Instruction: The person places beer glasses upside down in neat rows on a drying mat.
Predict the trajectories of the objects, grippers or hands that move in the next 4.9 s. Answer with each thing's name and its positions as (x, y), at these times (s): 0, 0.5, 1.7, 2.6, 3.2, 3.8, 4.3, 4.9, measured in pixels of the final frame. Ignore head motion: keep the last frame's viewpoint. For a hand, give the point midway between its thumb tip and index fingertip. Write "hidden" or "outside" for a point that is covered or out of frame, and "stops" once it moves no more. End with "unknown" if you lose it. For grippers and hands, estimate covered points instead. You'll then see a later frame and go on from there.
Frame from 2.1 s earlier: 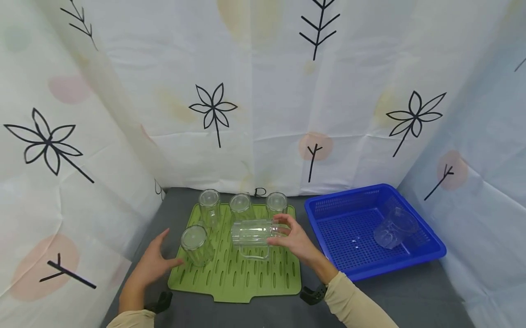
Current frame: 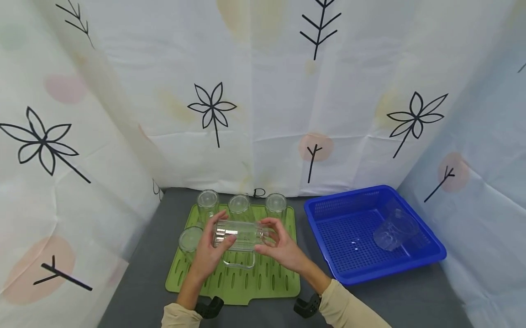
clear beer glass with handle: (242, 236) (235, 238) (235, 240) (237, 246) stops
left hand: (228, 225) (230, 228) (246, 240) (247, 243) (233, 236) (182, 229) (176, 240) (184, 254)

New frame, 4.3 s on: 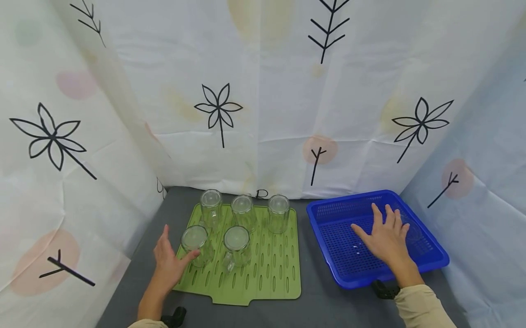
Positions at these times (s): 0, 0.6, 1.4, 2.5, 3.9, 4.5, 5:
clear beer glass with handle: (396, 235) (396, 235) (393, 236) (381, 233) (348, 225) (329, 218) (309, 220)
left hand: (179, 238) (186, 252) (193, 261) (192, 262) (190, 257) stops
right hand: (364, 215) (386, 215) (391, 223) (377, 225) (344, 213) (339, 206) (321, 211)

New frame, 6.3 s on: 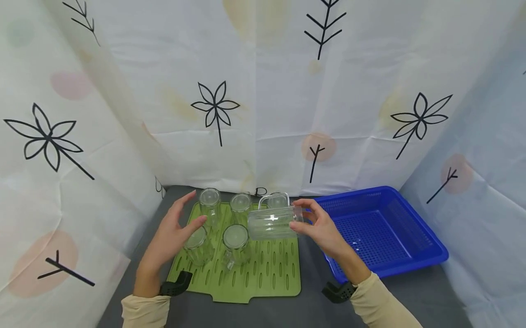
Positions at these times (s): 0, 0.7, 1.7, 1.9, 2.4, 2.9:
clear beer glass with handle: (275, 223) (266, 226) (264, 233) (264, 235) (272, 237) (281, 245)
left hand: (199, 206) (253, 220) (260, 231) (264, 232) (282, 237) (292, 252)
right hand: (291, 215) (284, 220) (275, 226) (275, 230) (288, 226) (301, 216)

